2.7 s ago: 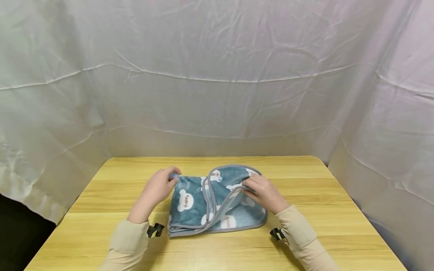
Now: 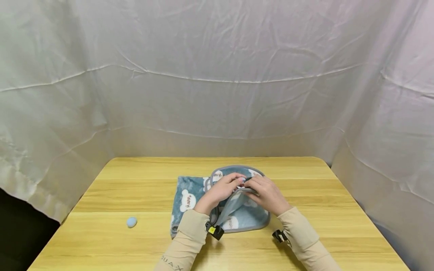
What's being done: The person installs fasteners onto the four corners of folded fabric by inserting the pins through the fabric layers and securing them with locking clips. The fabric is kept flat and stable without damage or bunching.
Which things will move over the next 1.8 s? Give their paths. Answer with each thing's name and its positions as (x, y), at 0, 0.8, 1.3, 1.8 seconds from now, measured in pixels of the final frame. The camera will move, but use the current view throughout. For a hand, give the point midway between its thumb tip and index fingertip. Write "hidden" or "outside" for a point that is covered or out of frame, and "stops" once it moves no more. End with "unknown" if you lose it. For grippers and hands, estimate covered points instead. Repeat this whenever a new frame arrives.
left hand: (246, 179) (247, 180) (245, 184) (236, 182)
right hand: (245, 191) (246, 190) (247, 189) (258, 186)

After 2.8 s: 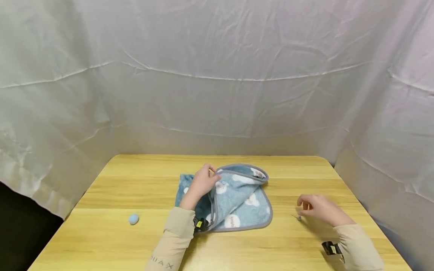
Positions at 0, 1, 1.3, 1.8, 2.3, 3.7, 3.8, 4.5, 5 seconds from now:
blue bear-print folded blanket: (222, 200) (221, 200) (221, 200) (220, 198) stops
small fastener pin: (299, 218) (299, 218) (299, 217) (288, 207) (260, 194) hidden hidden hidden hidden
left hand: (221, 175) (256, 228) (254, 224) (255, 204) (247, 187) (246, 193) (246, 194) (235, 199) (173, 211)
right hand: (298, 211) (299, 218) (299, 218) (287, 208) (261, 198) (249, 188) (248, 188) (245, 192) (246, 192)

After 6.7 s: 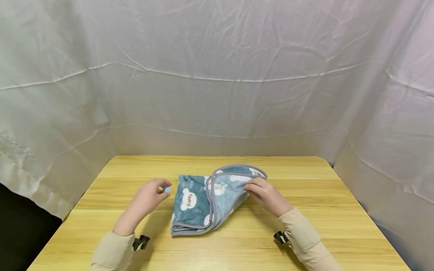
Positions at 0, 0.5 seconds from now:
light blue round locking clip: (167, 190) (200, 172)
left hand: (172, 190) (203, 173)

